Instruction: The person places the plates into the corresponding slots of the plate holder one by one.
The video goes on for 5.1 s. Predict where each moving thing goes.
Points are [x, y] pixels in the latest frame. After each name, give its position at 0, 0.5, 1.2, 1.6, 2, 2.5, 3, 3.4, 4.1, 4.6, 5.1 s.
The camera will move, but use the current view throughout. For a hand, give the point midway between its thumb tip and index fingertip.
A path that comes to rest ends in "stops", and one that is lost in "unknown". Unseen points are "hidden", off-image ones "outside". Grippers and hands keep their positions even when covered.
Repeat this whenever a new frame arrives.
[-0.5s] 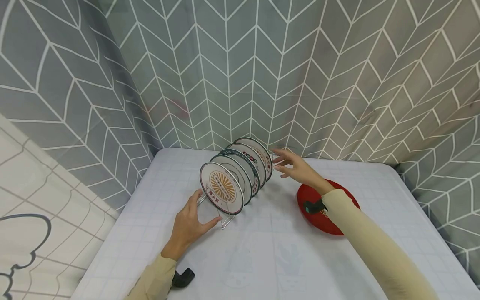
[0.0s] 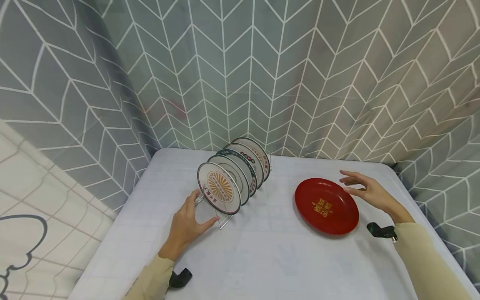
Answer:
red plate with gold characters: [326, 206] [326, 206] [311, 209] [305, 209] [299, 206] [302, 186] [303, 149] [293, 132] [275, 136] [264, 144] [262, 146]
right hand: [343, 182] [350, 193] [330, 191] [324, 190] [319, 187] [326, 169] [331, 135] [319, 116] [293, 120] [267, 137] [264, 143]

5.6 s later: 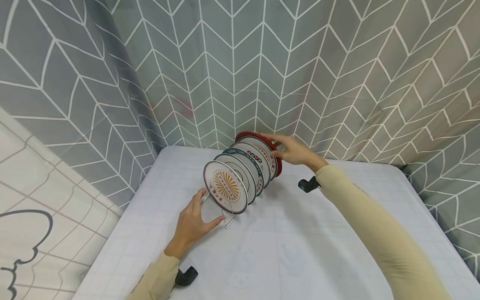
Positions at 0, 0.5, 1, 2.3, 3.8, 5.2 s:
right hand: [264, 144] [266, 143] [267, 142] [250, 178] [223, 201] [217, 203]

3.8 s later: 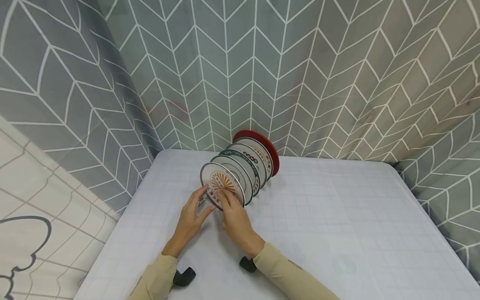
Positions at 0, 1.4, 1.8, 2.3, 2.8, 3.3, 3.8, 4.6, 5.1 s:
wire plate rack with patterned plates: [236, 177] [236, 177] [236, 177] [236, 177] [236, 177] [237, 177] [238, 178] [244, 178] [249, 180]
left hand: [208, 198] [209, 200] [208, 199] [208, 199] [208, 198] [208, 199] [212, 202] [221, 208] [231, 213]
right hand: [220, 202] [214, 203] [214, 202] [213, 202] [212, 203] [213, 204] [216, 207] [231, 213] [244, 217]

